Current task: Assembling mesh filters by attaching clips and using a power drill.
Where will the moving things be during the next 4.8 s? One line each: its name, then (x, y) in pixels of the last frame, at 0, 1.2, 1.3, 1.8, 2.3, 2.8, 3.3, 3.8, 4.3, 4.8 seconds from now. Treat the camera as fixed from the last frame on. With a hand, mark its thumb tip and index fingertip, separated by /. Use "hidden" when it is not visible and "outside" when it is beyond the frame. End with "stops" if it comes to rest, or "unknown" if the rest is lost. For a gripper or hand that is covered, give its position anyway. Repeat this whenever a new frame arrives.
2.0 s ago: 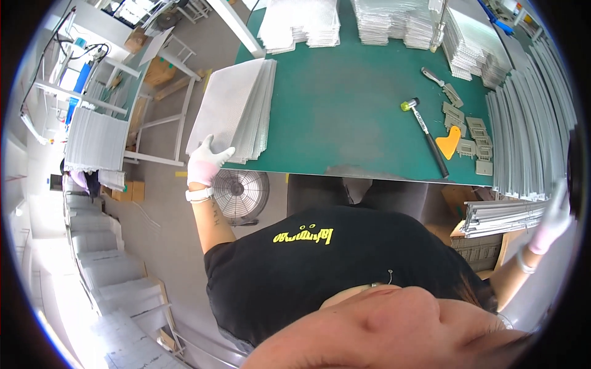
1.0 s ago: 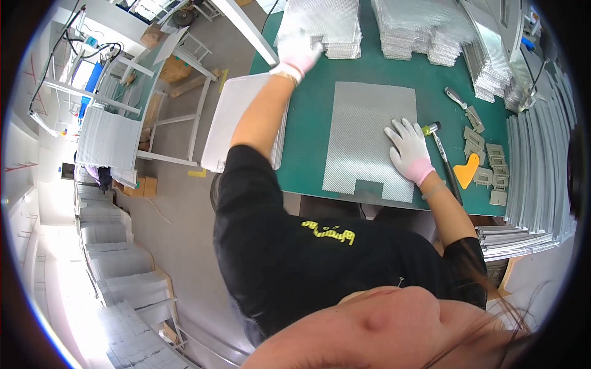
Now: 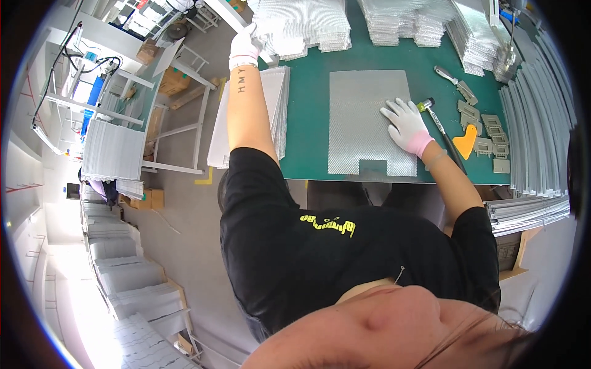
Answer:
fine notched mesh sheet: (371, 122) (371, 122) (371, 122) (371, 122) (371, 122) (371, 122) (371, 122) (371, 122) (371, 122) (360, 140)
thin notched mesh sheet: (300, 18) (341, 74) (345, 91) (355, 109) (348, 118) (353, 121) (349, 116) (359, 120) (352, 125) (371, 133)
thin notched mesh sheet: hidden (341, 73) (345, 90) (356, 104) (243, 103) (250, 127) stops
thin notched mesh sheet: hidden hidden hidden (355, 110) (347, 118) (340, 109) (296, 47) (297, 23) (302, 32) (302, 32)
left hand: (253, 25)/(255, 25) (298, 116)/(296, 103) (314, 147)/(308, 130) (329, 167)/(310, 149) (326, 159)/(312, 142) (329, 166)/(323, 146) (331, 167)/(327, 147) (332, 151)/(314, 130) (318, 156)/(320, 137) (325, 163)/(327, 154)
right hand: (391, 125)/(383, 108) (408, 95)/(397, 86) (407, 109)/(407, 93) (405, 148)/(414, 121) (332, 116)/(325, 94) (299, 65)/(302, 56) (316, 25)/(313, 6) (330, 22)/(329, 10) (394, 96)/(404, 73) (419, 140)/(428, 120)

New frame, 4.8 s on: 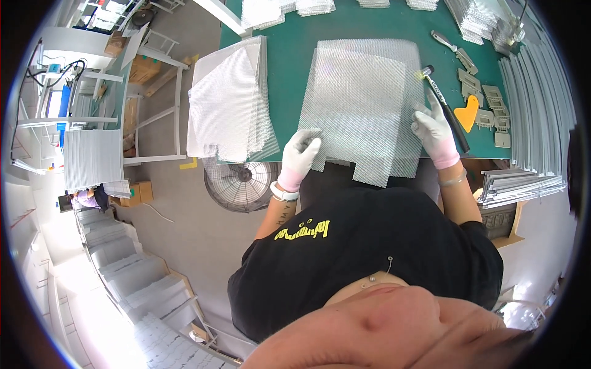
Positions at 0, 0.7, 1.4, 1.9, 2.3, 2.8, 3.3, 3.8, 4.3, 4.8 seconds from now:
fine notched mesh sheet: (355, 113) (370, 100) (367, 102) hidden hidden hidden hidden hidden hidden hidden
thin notched mesh sheet: (366, 103) (374, 89) (368, 98) (369, 99) (364, 99) (364, 83) (364, 83) (364, 83) (364, 83) hidden
wavy notched mesh sheet: hidden hidden hidden hidden hidden hidden outside outside (364, 78) (365, 86)
green-tipped mallet with black handle: (445, 107) (445, 107) (445, 107) (443, 104) (459, 107) stops
left hand: (317, 140)/(318, 129) (327, 123)/(312, 109) (332, 125)/(318, 112) (331, 127)/(328, 103) (340, 141)/(332, 114) (344, 117)/(335, 99) (323, 122)/(309, 100) (337, 127)/(330, 100) (336, 121)/(300, 95) (340, 117)/(312, 91)
right hand: (420, 112)/(427, 89) (412, 123)/(424, 88) (399, 121)/(410, 91) (437, 107)/(432, 89) (431, 105)/(430, 86) (422, 16)/(423, 7) outside outside (417, 123)/(422, 103) (410, 122)/(415, 106)

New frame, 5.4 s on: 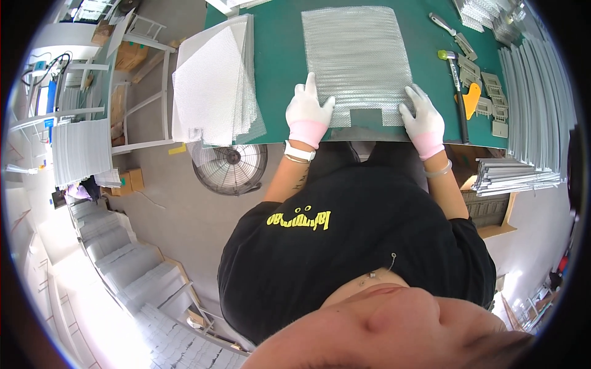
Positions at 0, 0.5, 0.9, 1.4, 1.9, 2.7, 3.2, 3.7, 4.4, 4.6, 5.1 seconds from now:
thin notched mesh sheet: (215, 89) (215, 89) (191, 85) (349, 72) (356, 65) (363, 61) (371, 58) (371, 58) (371, 58) (371, 58) hidden
coarse shiny mesh sheet: hidden hidden hidden hidden hidden hidden hidden hidden (358, 13) (314, 37) (350, 60)
left hand: (331, 101)/(310, 75) (337, 97)/(328, 71) (305, 123)/(289, 102) (326, 100)/(282, 69) (331, 86)/(313, 59) (328, 89)/(311, 62) (306, 89)/(281, 63) (304, 114)/(280, 86) (366, 67)/(356, 39) (315, 78)/(300, 58) (337, 96)/(310, 68)
right hand: (403, 105)/(408, 89) (264, 104)/(256, 80) (231, 93)/(217, 68) (414, 102)/(415, 85) (400, 99)/(407, 78) (404, 100)/(406, 82) outside unknown

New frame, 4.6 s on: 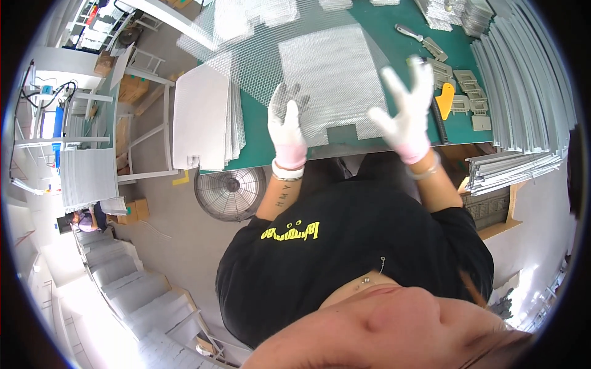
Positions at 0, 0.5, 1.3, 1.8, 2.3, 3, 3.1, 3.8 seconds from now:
coarse shiny mesh sheet: (295, 65) (330, 83) (334, 83) (338, 92) (336, 93) (339, 107) stops
gray plastic latch clip: (435, 49) (435, 49) (435, 49) (435, 45) (449, 64) (350, 173) (348, 176) (354, 167)
left hand: (291, 102)/(278, 86) (317, 117)/(291, 94) (316, 117)/(296, 93) (321, 129)/(310, 103) (320, 143)/(327, 138) (325, 154)/(337, 154) (326, 154)/(338, 155) (331, 157)/(338, 156)
right hand: (371, 108)/(390, 66) (380, 111)/(384, 83) (384, 105)/(385, 89) (432, 48)/(436, 36) (455, 72)/(452, 56) (357, 170)/(352, 165) (354, 174)/(350, 168) (360, 164)/(356, 162)

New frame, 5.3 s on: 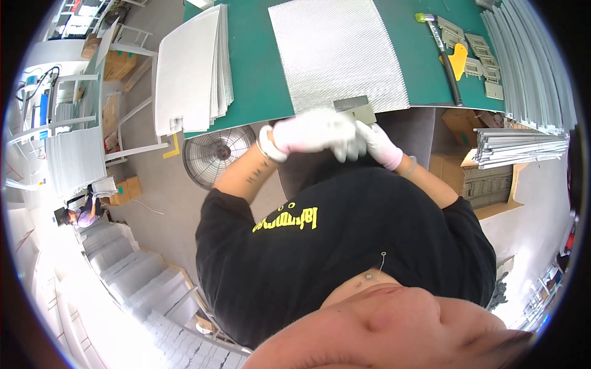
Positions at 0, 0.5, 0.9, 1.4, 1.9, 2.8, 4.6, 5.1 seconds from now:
coarse shiny mesh sheet: (337, 57) (344, 70) (351, 78) (338, 24) (323, 26) stops
gray plastic latch clip: (358, 114) (387, 124) (389, 137) (368, 67) (339, 63) stops
bendable aluminum frame strip: hidden hidden hidden (516, 139) (456, 135) (415, 186) (409, 180) (415, 176)
left hand: (348, 128)/(352, 126) (383, 109)/(387, 79) (385, 124)/(389, 95) (354, 63)/(366, 46) (408, 150)/(411, 146) (309, 127)/(315, 134) (375, 50)/(378, 44) (272, 75)/(270, 63)
right hand: (357, 120)/(346, 128) (398, 111)/(386, 111) (398, 118)/(387, 121) (481, 128)/(481, 125) (371, 148)/(367, 137) (526, 70)/(505, 61) (399, 103)/(394, 82) (380, 45)/(381, 46)

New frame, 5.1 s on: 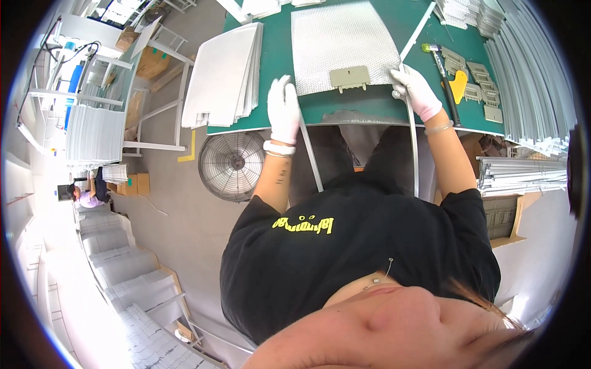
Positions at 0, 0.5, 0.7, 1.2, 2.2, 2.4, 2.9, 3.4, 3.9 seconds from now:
coarse shiny mesh sheet: (344, 44) (361, 35) (358, 32) outside outside (346, 7) (345, 27) (357, 116) (377, 137)
gray plastic latch clip: (350, 77) (370, 81) (369, 86) (316, 41) (347, 47) (349, 59) (347, 67) (342, 69) (362, 78)
bendable aluminum frame strip: (415, 192) (413, 197) (412, 194) (401, 112) (397, 71) (394, 72) (393, 69) (383, 61) (406, 72)
left hand: (297, 86)/(297, 77) (312, 86)/(301, 66) (302, 96)/(272, 68) (227, 69)/(216, 53) (276, 21)/(266, 21) (291, 33)/(285, 39) (276, 28)/(268, 11) (318, 124)/(331, 104) (311, 95)/(324, 87)
right hand: (391, 72)/(392, 73) (419, 81)/(416, 79) (425, 85)/(417, 76) (408, 24)/(421, 39) (416, 2)/(423, 9) (413, 17)/(415, 17) (419, 10)/(417, 8) (455, 148)/(452, 136) (450, 180)/(457, 162)

